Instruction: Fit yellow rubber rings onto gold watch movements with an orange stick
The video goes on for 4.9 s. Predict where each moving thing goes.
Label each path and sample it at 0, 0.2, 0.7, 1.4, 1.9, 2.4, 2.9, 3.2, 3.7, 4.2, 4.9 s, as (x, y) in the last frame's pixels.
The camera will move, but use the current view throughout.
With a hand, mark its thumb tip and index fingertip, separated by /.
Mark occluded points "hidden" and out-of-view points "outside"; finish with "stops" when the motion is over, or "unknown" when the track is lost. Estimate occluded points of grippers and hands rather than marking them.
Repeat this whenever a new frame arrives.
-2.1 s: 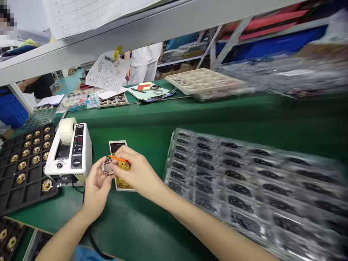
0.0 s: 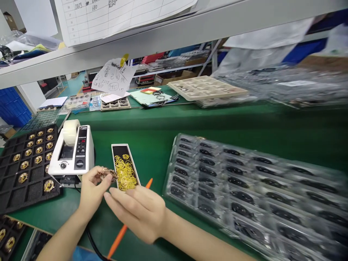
orange stick: (129, 220) (131, 190) (129, 187) (139, 193) (132, 193) (138, 170) (128, 186) (131, 169) (129, 162) (123, 172) (124, 170)
gold watch case with movement: (107, 175) (105, 176) (104, 178) (109, 180) (103, 185) (106, 177) (100, 196) (108, 176) (111, 181) (110, 196) (109, 191)
left hand: (112, 174)/(111, 178) (114, 173)/(111, 174) (112, 176)/(112, 169) (115, 175)/(111, 176) (118, 182)/(107, 185) (112, 173)/(113, 180) (102, 195)/(105, 179) (65, 186)/(72, 187) (84, 181)/(85, 193) (106, 185)/(106, 197) (95, 177)/(94, 181)
right hand: (120, 206)/(105, 196) (117, 175)/(111, 174) (115, 178)/(111, 177) (121, 169)/(120, 171) (116, 181)/(120, 193) (115, 164)/(134, 180) (104, 184)/(114, 194) (111, 172)/(118, 180) (119, 172)/(119, 177) (118, 182)/(122, 188) (117, 179)/(120, 185)

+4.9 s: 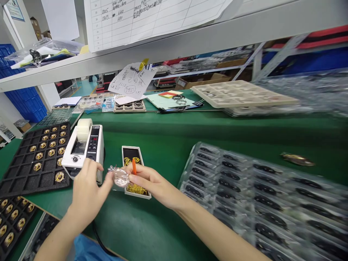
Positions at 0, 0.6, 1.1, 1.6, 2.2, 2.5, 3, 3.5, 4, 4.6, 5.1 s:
orange stick: (134, 167) (136, 163) (152, 129) (177, 166) (160, 185) (155, 199) (168, 197) (156, 189) (161, 198) (137, 189) (144, 178)
gold watch case with movement: (121, 178) (120, 170) (141, 143) stops
gold watch case with movement: (60, 177) (60, 177) (60, 177) (114, 173) (114, 163) (116, 164) (118, 166) (123, 168) (122, 169) (122, 171) (126, 172)
left hand: (105, 171)/(104, 175) (84, 183)/(86, 172) (60, 174)/(59, 175) (115, 170)/(113, 166) (116, 158)/(112, 159) (116, 160)/(116, 151) (116, 161)/(118, 155) (124, 165)/(123, 157) (128, 167)/(125, 159) (130, 172)/(127, 161) (127, 177)/(130, 164)
right hand: (127, 175)/(129, 182) (128, 165)/(129, 172) (146, 131)/(147, 137) (168, 155)/(145, 164) (137, 174)/(130, 177) (134, 184)/(123, 186) (139, 179)/(130, 179) (135, 175)/(126, 173) (138, 177)/(125, 177) (133, 173)/(127, 175) (135, 173)/(135, 179)

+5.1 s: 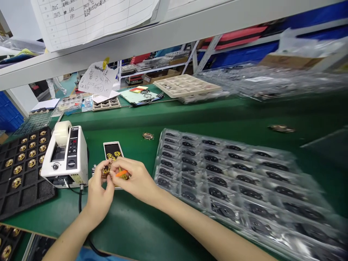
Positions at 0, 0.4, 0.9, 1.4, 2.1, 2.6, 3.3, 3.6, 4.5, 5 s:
orange stick: (122, 173) (117, 174) (129, 155) (166, 145) (196, 137) (181, 143) (122, 156) (116, 160) (114, 160) (108, 167)
gold watch case with movement: (107, 171) (107, 170) (101, 166) (99, 166) (100, 166) (102, 166) (104, 166) (107, 169) (106, 168) (101, 169)
left hand: (109, 176)/(110, 162) (111, 177)/(111, 161) (104, 171)/(102, 157) (107, 168)/(100, 157) (106, 168)/(101, 157) (106, 168)/(103, 158) (108, 170)/(104, 155) (111, 172)/(108, 155) (110, 171)/(108, 156) (105, 166)/(104, 161)
right hand: (115, 171)/(115, 176) (115, 165)/(110, 170) (119, 167)/(122, 169) (167, 153)/(166, 156) (201, 141)/(200, 142) (191, 142)/(191, 147) (110, 162)/(113, 169) (112, 164)/(110, 171) stops

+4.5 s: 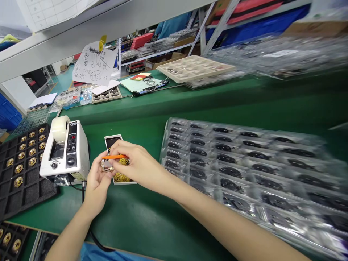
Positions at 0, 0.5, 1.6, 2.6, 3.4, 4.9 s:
orange stick: (115, 157) (109, 164) (138, 194) (125, 180) (129, 167) (124, 169)
left hand: (111, 169)/(108, 152) (106, 164)/(104, 158) (106, 166)/(103, 167) (105, 170)/(109, 162) (107, 163)/(103, 163) (100, 170)/(109, 160)
right hand: (113, 160)/(112, 166) (112, 162)/(111, 167) (115, 173)/(110, 173) (108, 172)/(104, 171) (113, 158)/(113, 159) (103, 165)/(115, 171)

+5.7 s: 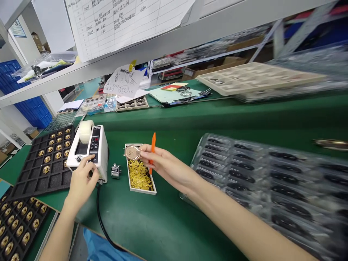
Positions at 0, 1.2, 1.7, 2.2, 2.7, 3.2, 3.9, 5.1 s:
orange stick: (152, 153) (138, 158) (132, 180) (142, 131) (167, 136) (154, 160) (157, 167) (141, 190)
gold watch case with movement: (132, 153) (125, 170) (117, 194) (143, 139) (140, 139) stops
gold watch case with movement: (66, 164) (66, 164) (66, 164) (65, 166) (62, 156) (117, 153) (120, 157) (120, 168)
round metal watch back: (132, 153) (125, 170) (119, 195) hidden hidden hidden hidden hidden
left hand: (96, 171)/(97, 177) (121, 169)/(117, 174) (146, 220)/(139, 184) (67, 165)/(67, 165) (61, 155)/(57, 156) (113, 153)/(113, 145) (120, 160)/(117, 148) (127, 166)/(126, 165)
right hand: (137, 151)/(145, 158) (129, 167)/(134, 172) (125, 190)/(129, 196) (137, 133)/(140, 138) (157, 127)/(158, 142) (135, 157)/(131, 162) (136, 162)/(128, 160) (135, 170)/(129, 176)

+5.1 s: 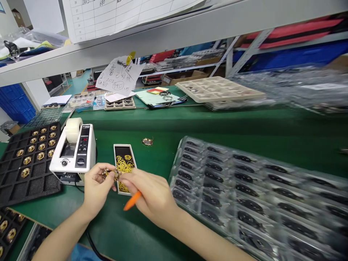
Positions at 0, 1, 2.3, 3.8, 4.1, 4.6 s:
orange stick: (133, 200) (144, 163) (222, 183) (120, 168) (118, 164) (140, 189)
gold watch case with movement: (110, 174) (113, 167) (118, 168) (115, 170) stops
left hand: (117, 171)/(115, 170) (115, 176)/(115, 158) (123, 175)/(117, 159) (118, 167)/(114, 163) (117, 168)/(118, 165) (118, 170)/(110, 171)
right hand: (127, 178)/(119, 183) (129, 169)/(134, 174) (229, 187)/(230, 197) (120, 167)/(120, 167) (121, 167)/(121, 172) (124, 172)/(119, 175)

